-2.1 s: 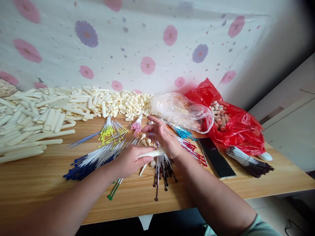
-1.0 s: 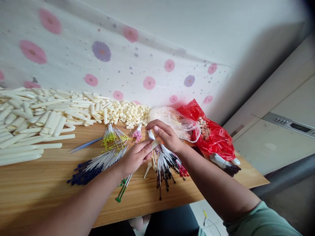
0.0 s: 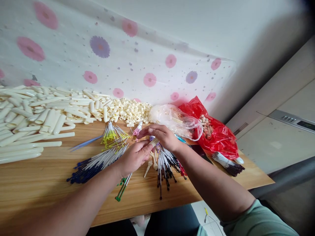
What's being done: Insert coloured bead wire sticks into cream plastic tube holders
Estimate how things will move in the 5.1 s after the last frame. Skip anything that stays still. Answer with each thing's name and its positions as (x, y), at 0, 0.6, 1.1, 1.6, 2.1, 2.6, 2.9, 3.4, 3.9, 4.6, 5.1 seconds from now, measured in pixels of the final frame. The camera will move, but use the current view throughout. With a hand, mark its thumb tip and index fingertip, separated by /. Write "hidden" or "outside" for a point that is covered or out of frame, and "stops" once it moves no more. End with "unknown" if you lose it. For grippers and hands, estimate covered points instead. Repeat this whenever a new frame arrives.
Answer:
cream plastic tube holder: (153, 143) (148, 140) (150, 142) (155, 146) (159, 151) (157, 151) (159, 156) (150, 144) (100, 115) (100, 121) (110, 124)
left hand: (155, 143)/(154, 151) (152, 143)/(150, 147) (151, 146)/(147, 150) (155, 150)/(151, 156) (160, 155)/(155, 162) (159, 154)/(153, 160) (161, 156)/(158, 167) (152, 146)/(149, 151) (106, 120)/(105, 125) (110, 127)/(107, 129) (122, 131)/(119, 131)
right hand: (147, 128)/(140, 135) (149, 138)/(156, 139) (157, 139)/(160, 144) (161, 139)/(164, 145) (164, 140)/(168, 149) (161, 139)/(165, 149) (162, 146)/(169, 153) (154, 132)/(157, 140) (129, 139)/(129, 141) (126, 139)/(128, 142) (126, 151)/(126, 146)

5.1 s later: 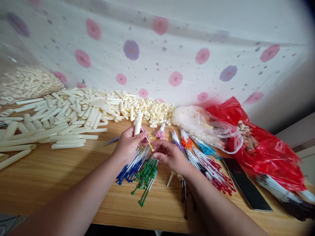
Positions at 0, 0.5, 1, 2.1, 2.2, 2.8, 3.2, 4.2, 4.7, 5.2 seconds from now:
cream plastic tube holder: (138, 124) (143, 126) (151, 132) (155, 144) (155, 144) (158, 141) (158, 141) (119, 119) (118, 118) (146, 133)
yellow bead wire stick: (148, 141) (152, 139) (170, 134) (168, 143) (169, 143) (162, 141) (162, 141) hidden hidden hidden
left hand: (149, 133)/(145, 132) (154, 137)/(150, 136) (157, 141)/(155, 143) (158, 147)/(156, 146) (158, 147)/(157, 143) (156, 143)/(157, 137) (156, 143)/(157, 137) (130, 121)/(127, 122) (128, 120)/(126, 122) (159, 142)/(156, 141)
right hand: (152, 155)/(151, 148) (155, 152)/(158, 149) (182, 141)/(181, 141) (170, 148)/(168, 148) (171, 147)/(170, 148) (170, 143)/(167, 146) (169, 144)/(166, 144) (136, 156)/(135, 158) (139, 152)/(140, 155) (155, 149)/(157, 150)

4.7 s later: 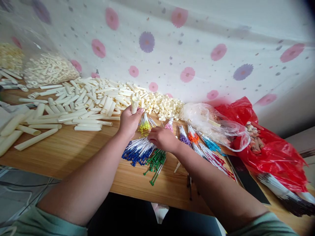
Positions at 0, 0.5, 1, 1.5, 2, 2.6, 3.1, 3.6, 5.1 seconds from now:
cream plastic tube holder: (134, 107) (159, 123) (159, 122) (165, 133) (164, 137) (170, 132) (171, 131) (171, 130) (160, 125)
blue bead wire stick: hidden (167, 128) (171, 131) (185, 132) (193, 139) (179, 134) (175, 133) (174, 131) hidden
left hand: (144, 109)/(141, 111) (171, 131)/(167, 131) (172, 132)/(169, 133) (172, 135)/(171, 136) (173, 137)/(171, 140) (171, 134)/(172, 130) (170, 134)/(169, 129) (169, 133)/(166, 127) (164, 126)/(161, 126)
right hand: (150, 139)/(151, 143) (166, 138)/(168, 139) (177, 133)/(173, 128) (193, 133)/(194, 133) (198, 147)/(201, 145) (185, 138)/(183, 136) (183, 135)/(182, 137) (181, 133)/(181, 133) unknown

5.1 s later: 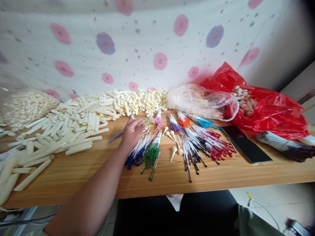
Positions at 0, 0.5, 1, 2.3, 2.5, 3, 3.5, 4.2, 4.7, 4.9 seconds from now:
cream plastic tube holder: (141, 123) (108, 114) (112, 118) (147, 127) (148, 126) (149, 128) (149, 128) (149, 129) (150, 130) (150, 128)
blue tweezers: (116, 136) hidden hidden (161, 134) (160, 134) (163, 136) (164, 136) (161, 136) stops
left hand: (144, 123)/(144, 124) (111, 116)/(116, 115) (109, 124)/(115, 118) (147, 129)/(147, 124) (148, 129)/(148, 124) (148, 130)/(150, 126) (150, 131)/(151, 125) (149, 132)/(153, 128) (151, 133)/(153, 129) (151, 131)/(150, 125)

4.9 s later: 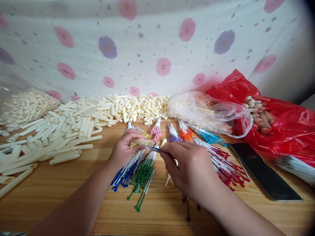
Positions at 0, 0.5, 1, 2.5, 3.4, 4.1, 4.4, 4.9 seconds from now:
cream plastic tube holder: (144, 143) (141, 146) (144, 149) (146, 150) (145, 150) (143, 145) (87, 127) (85, 135)
blue tweezers: (158, 150) (160, 151) (155, 151) (158, 152) (158, 151) (160, 148) (143, 152) hidden
left hand: (144, 147)/(144, 140) (142, 148)/(143, 141) (143, 153)/(148, 150) (143, 154)/(149, 148) (141, 154)/(149, 150) (136, 149)/(146, 148) (106, 125)/(104, 130) (103, 127)/(98, 137)
right hand: (165, 153)/(161, 154) (164, 155)/(158, 152) (166, 153)/(159, 152) (167, 155)/(167, 161) (168, 156)/(163, 158) (168, 150)/(162, 147) (147, 152)/(142, 150) (107, 145)/(113, 145)

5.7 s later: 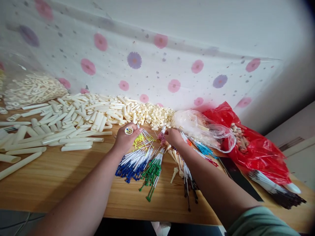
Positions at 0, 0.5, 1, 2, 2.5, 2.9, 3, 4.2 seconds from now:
cream plastic tube holder: (129, 130) (130, 131) (131, 131) (132, 131) (132, 131) (132, 131) (132, 131) (160, 133)
pink bead wire stick: hidden hidden hidden hidden hidden (165, 136) (166, 136) (173, 134)
left hand: (141, 129)/(136, 135) (142, 130)/(137, 135) (142, 130)/(137, 135) (143, 131)/(136, 136) (143, 131)/(137, 135) (143, 131)/(137, 135) (143, 131)/(137, 135) (179, 137)/(176, 138)

